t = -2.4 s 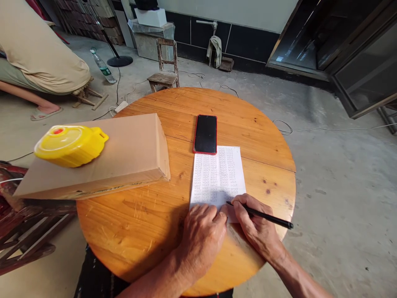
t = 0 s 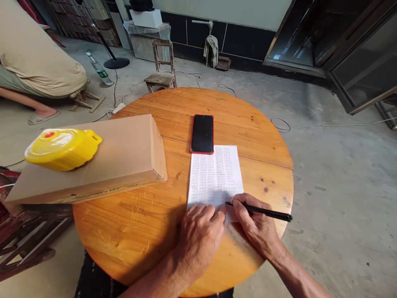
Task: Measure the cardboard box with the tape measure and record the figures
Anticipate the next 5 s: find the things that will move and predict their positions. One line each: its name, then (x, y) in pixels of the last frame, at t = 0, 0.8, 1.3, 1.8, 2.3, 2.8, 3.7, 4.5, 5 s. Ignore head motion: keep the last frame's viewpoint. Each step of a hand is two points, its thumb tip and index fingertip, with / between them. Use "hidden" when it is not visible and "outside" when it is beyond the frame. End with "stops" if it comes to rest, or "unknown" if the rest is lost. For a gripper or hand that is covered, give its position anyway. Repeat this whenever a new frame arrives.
black pen: (259, 210) (262, 210) (261, 209) (268, 208) (264, 208) (263, 209) (251, 208) (230, 189) (230, 189)
left hand: (217, 216)/(222, 217) (218, 215)/(225, 209) (218, 215)/(225, 210) (218, 215)/(226, 207) (219, 214)/(226, 208) (220, 214)/(227, 207) (217, 222)/(225, 213) (196, 256)/(206, 248) (188, 275)/(201, 272)
right hand: (236, 200)/(232, 208) (238, 200)/(234, 207) (237, 199)/(234, 206) (243, 198)/(239, 206) (240, 199)/(236, 206) (239, 199)/(235, 206) (247, 196)/(237, 182) (266, 217)/(254, 207) (265, 218)/(254, 209)

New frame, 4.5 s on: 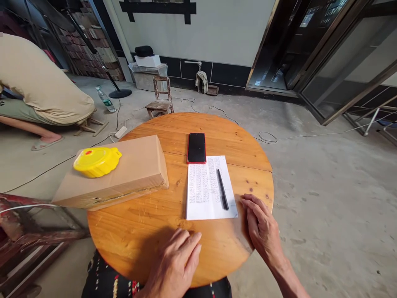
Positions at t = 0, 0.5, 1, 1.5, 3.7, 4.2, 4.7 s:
yellow tape measure: (97, 161) (97, 161) (97, 161) (113, 138) hidden (180, 184) (184, 196)
cardboard box: (115, 174) (115, 174) (115, 174) (115, 174) (115, 174) (131, 191) (132, 194)
left hand: (195, 243)/(202, 236) (189, 258)/(199, 255) (89, 247)/(104, 233) (46, 200)/(52, 184) outside/(10, 201) (51, 204)/(61, 186) (52, 202)/(69, 183)

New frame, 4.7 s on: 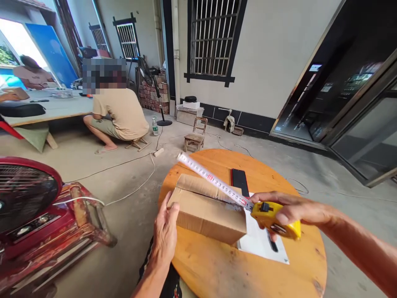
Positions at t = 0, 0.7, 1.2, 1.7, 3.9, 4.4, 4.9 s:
yellow tape measure: (276, 219) hidden hidden (271, 267) outside (214, 289) (194, 191)
cardboard box: (208, 210) (208, 207) (209, 209) (206, 207) (195, 197) stops

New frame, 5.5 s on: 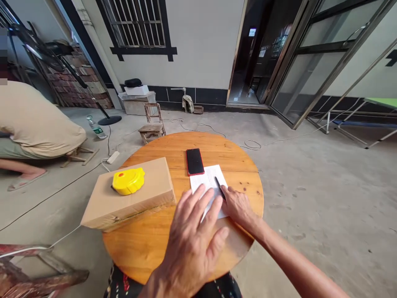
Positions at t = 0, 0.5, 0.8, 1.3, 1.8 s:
black pen: (220, 189) (261, 189) (271, 194) (256, 198) (246, 196)
left hand: (221, 226)/(224, 201) (213, 227)/(221, 225) (220, 221)/(225, 217) (223, 218)/(228, 207) (221, 211)/(225, 212)
right hand: (222, 198)/(221, 193) (262, 199)/(256, 190) (268, 199)/(260, 192) (243, 196)/(241, 199) (232, 195)/(232, 203)

